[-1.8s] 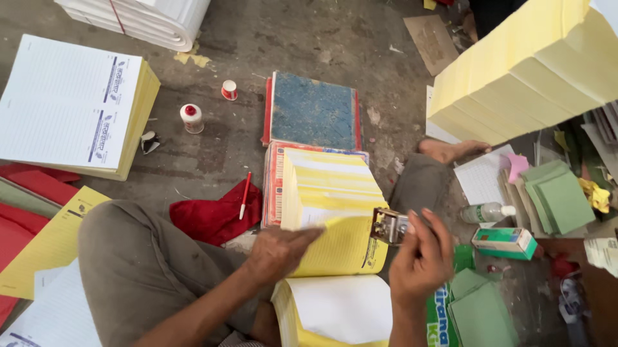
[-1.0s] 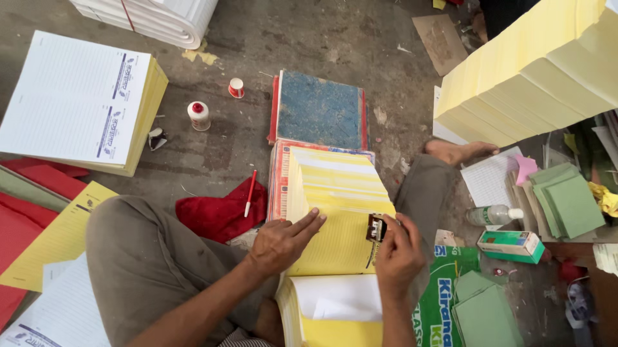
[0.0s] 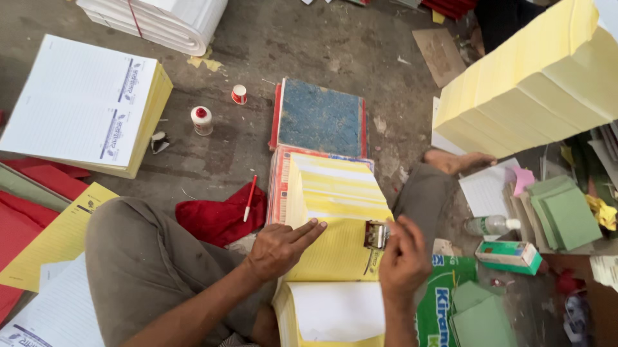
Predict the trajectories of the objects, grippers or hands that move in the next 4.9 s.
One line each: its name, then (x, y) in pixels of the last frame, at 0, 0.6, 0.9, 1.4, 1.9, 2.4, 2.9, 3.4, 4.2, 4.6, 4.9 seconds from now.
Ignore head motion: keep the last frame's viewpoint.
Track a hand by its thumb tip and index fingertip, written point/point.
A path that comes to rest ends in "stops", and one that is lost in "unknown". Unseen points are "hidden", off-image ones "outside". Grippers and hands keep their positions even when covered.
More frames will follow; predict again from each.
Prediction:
metal numbering stamp: (378, 235) (393, 230) (378, 235) (379, 237) (380, 233) (382, 232) (382, 231) (387, 229) (375, 234) (381, 231) (393, 233)
yellow printed sheet: (338, 251) (343, 313) hidden hidden hidden hidden hidden hidden hidden hidden hidden
white printed sheet: hidden (348, 252) (340, 294) hidden hidden hidden hidden hidden hidden hidden hidden
yellow printed sheet: hidden (331, 219) (341, 243) (342, 286) hidden hidden hidden hidden hidden hidden hidden
white printed sheet: hidden hidden hidden (343, 241) (342, 310) hidden hidden hidden hidden hidden hidden
yellow printed sheet: hidden hidden hidden hidden (341, 247) (343, 288) hidden hidden hidden hidden hidden
white printed sheet: hidden hidden hidden hidden hidden (344, 240) (340, 305) hidden hidden hidden hidden
yellow printed sheet: hidden hidden hidden hidden hidden hidden (340, 245) (340, 300) hidden hidden hidden
white printed sheet: hidden hidden hidden hidden hidden hidden hidden hidden (339, 248) (347, 298) hidden
left hand: (307, 235)/(326, 220) (314, 247)/(328, 233) (308, 239)/(324, 218) (308, 235)/(326, 222) (305, 236)/(320, 221) (304, 233)/(324, 219) (301, 238)/(321, 222) (306, 234)/(321, 221) (315, 254)/(325, 233) (321, 289)/(338, 262) (312, 250)/(328, 236)
right hand: (395, 228)/(391, 215) (420, 231)/(417, 221) (396, 223)/(392, 212) (400, 230)/(394, 217) (399, 231)/(393, 216) (405, 230)/(399, 218) (403, 230)/(401, 218) (410, 229)/(407, 218) (399, 231)/(396, 217) (402, 229)/(400, 216) (416, 235)/(415, 224)

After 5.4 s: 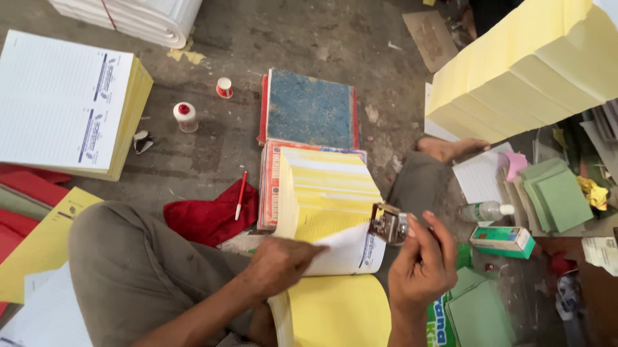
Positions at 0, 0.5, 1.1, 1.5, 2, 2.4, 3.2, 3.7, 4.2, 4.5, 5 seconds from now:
metal numbering stamp: (390, 225) (389, 227) (378, 226) (384, 222) (383, 222) (389, 229) (378, 232) (380, 232) (385, 231) (376, 237) (374, 235)
white printed sheet: (346, 251) (343, 307) hidden hidden hidden hidden hidden hidden hidden hidden hidden
yellow printed sheet: (326, 222) (350, 259) hidden hidden hidden hidden hidden hidden hidden hidden hidden
white printed sheet: hidden (330, 230) (343, 302) (346, 324) hidden hidden hidden hidden hidden hidden hidden
yellow printed sheet: hidden hidden (336, 239) (350, 281) hidden hidden hidden hidden hidden hidden hidden
white printed sheet: hidden hidden hidden (334, 232) (349, 291) (341, 314) hidden hidden hidden hidden hidden
yellow printed sheet: hidden hidden hidden hidden (334, 234) (350, 263) hidden hidden hidden hidden hidden
white printed sheet: hidden hidden hidden hidden hidden hidden hidden (340, 244) (338, 312) hidden hidden
yellow printed sheet: hidden hidden hidden hidden hidden hidden hidden hidden (341, 248) (339, 308) hidden
white printed sheet: hidden hidden hidden hidden hidden hidden hidden hidden hidden (338, 251) (336, 312)
left hand: (310, 256)/(327, 245) (316, 280)/(335, 264) (322, 284)/(335, 254) (321, 295)/(337, 269) (318, 303)/(338, 273) (321, 278)/(334, 265) (302, 240)/(319, 224) (299, 237)/(315, 222) (305, 238)/(319, 227) (314, 244)/(318, 224) (314, 244)/(320, 223)
right hand: (416, 228)/(413, 218) (415, 230)/(413, 219) (402, 226)/(397, 212) (408, 226)/(406, 215) (409, 226)/(405, 213) (416, 232)/(413, 222) (397, 229)/(393, 217) (400, 230)/(397, 219) (406, 234)/(402, 221) (396, 231)/(391, 217) (397, 230)/(390, 217)

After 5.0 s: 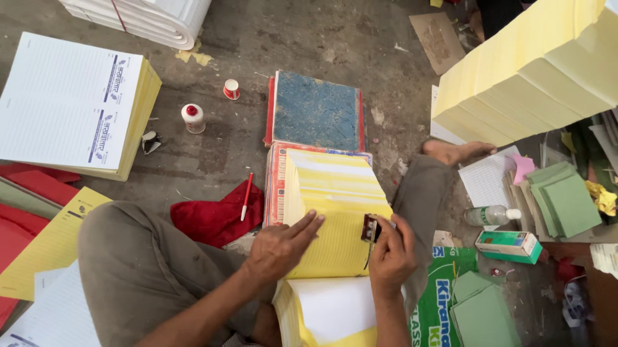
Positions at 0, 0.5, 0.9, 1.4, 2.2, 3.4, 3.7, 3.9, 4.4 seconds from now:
metal numbering stamp: (371, 228) (371, 231) (390, 228) (365, 242) (401, 224) (395, 221) (391, 229) (375, 227) (372, 223)
yellow printed sheet: (336, 246) (334, 298) hidden hidden hidden hidden hidden hidden hidden
white printed sheet: hidden (335, 241) (348, 255) hidden hidden hidden hidden hidden hidden
white printed sheet: hidden hidden hidden (334, 249) (349, 299) hidden hidden hidden hidden
white printed sheet: hidden hidden hidden hidden hidden (331, 238) (350, 305) (334, 311) hidden
yellow printed sheet: hidden hidden hidden hidden hidden hidden (333, 239) (334, 242) (335, 292)
left hand: (311, 239)/(317, 218) (301, 234)/(319, 218) (304, 263)/(326, 251) (301, 245)/(316, 237) (306, 314)/(327, 303) (286, 230)/(303, 217) (318, 304)/(337, 286) (306, 240)/(312, 220) (310, 249)/(322, 224)
right hand: (394, 223)/(387, 211) (392, 222)/(387, 209) (415, 222)/(414, 212) (380, 237)/(382, 227) (425, 220)/(425, 211) (418, 224)/(418, 214) (411, 218)/(412, 208) (394, 221)/(393, 209) (391, 217)/(389, 202)

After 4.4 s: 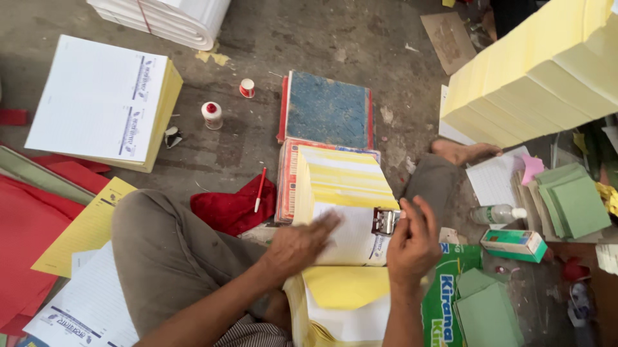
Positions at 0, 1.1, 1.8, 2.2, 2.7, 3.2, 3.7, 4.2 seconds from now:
metal numbering stamp: (386, 222) (378, 224) (396, 221) (393, 225) (394, 226) (397, 228) (397, 225) (401, 221)
white printed sheet: hidden (342, 235) (347, 302) hidden hidden hidden hidden hidden
yellow printed sheet: hidden hidden (354, 242) (331, 259) hidden hidden hidden hidden
white printed sheet: hidden hidden (333, 216) (349, 233) (345, 291) hidden hidden hidden
yellow printed sheet: hidden hidden hidden hidden (347, 238) (346, 300) hidden hidden
white printed sheet: hidden hidden hidden hidden hidden (347, 242) (349, 294) hidden
yellow printed sheet: hidden hidden hidden hidden hidden hidden (350, 243) (348, 305)
white printed sheet: hidden hidden hidden hidden hidden hidden (331, 214) (349, 239)
left hand: (326, 245)/(338, 221) (314, 231)/(329, 213) (324, 253)/(340, 240) (313, 229)/(328, 217) (312, 231)/(328, 219) (315, 236)/(328, 223) (317, 241)/(334, 231) (310, 229)/(327, 214)
right hand: (405, 216)/(404, 202) (398, 219)/(393, 205) (419, 224)/(418, 211) (414, 224)/(412, 211) (416, 223)/(414, 212) (418, 228)/(417, 217) (422, 228)/(417, 215) (425, 223)/(424, 213)

